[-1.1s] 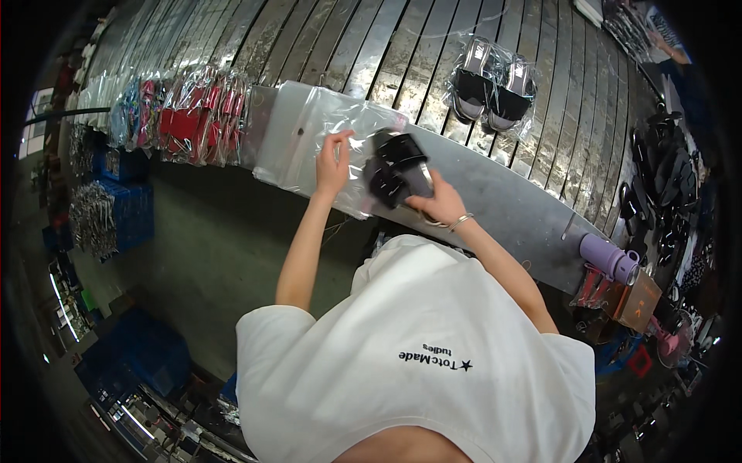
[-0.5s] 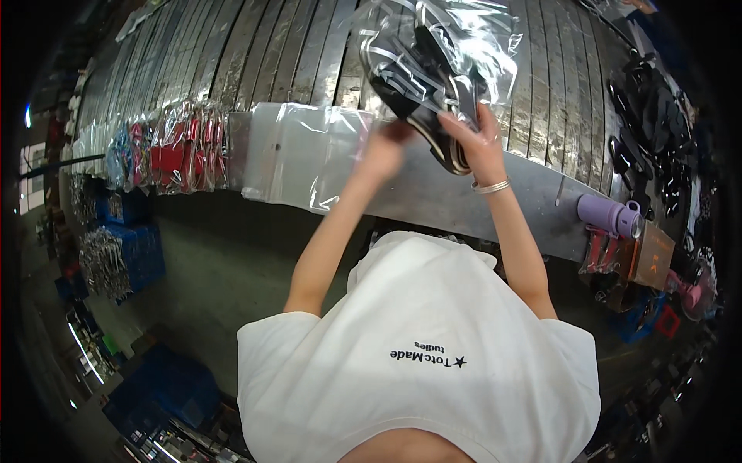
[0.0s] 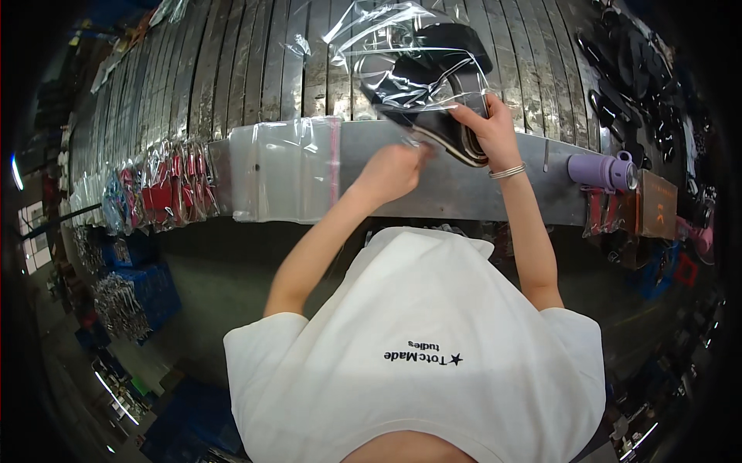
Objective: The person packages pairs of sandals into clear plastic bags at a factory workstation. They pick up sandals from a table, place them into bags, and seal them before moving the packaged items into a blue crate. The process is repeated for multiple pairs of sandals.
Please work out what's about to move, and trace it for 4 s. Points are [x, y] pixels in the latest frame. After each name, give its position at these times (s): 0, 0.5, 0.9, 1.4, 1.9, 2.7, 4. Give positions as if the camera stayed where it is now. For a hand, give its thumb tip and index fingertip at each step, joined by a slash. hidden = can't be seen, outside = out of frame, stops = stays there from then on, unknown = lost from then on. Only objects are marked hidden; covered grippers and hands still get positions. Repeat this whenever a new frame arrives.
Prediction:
pair of black slide sandals: [438, 93] [447, 90] [477, 76] [465, 149] [462, 141] [456, 159] [400, 55]
clear plastic bag: [412, 67] [434, 70] [478, 68] [465, 161] [463, 159] [456, 164] [401, 57]
left hand: [414, 158]/[424, 155] [420, 168]/[429, 166] [438, 179]/[446, 169] [441, 191]/[443, 184] [414, 199]/[423, 210] [416, 169]/[417, 176] [374, 64]/[351, 58]
right hand: [450, 108]/[458, 103] [466, 106]/[466, 103] [478, 97]/[491, 97] [465, 183]/[495, 161] [422, 222]/[425, 216] [490, 178]/[485, 183] [566, 68]/[585, 78]

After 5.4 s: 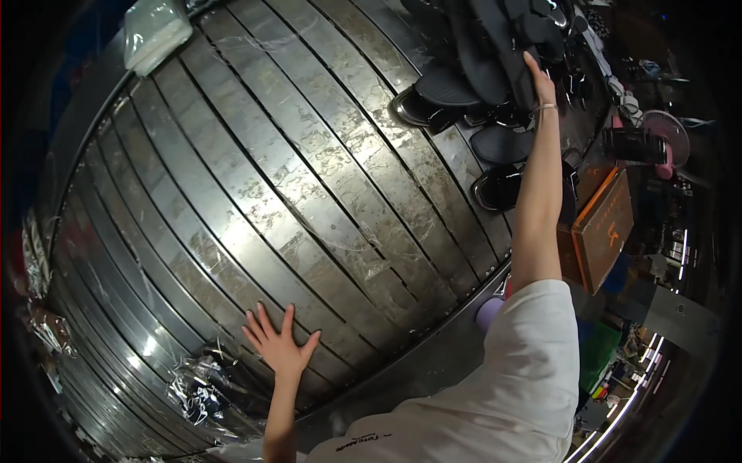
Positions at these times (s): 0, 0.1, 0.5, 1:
bunch of loose black sandals: [481, 60] [483, 59] [448, 53] [324, 49]
right hand: [527, 57]/[532, 67] [521, 58]/[522, 66] [484, 61]/[484, 61] [342, 98]/[384, 57]

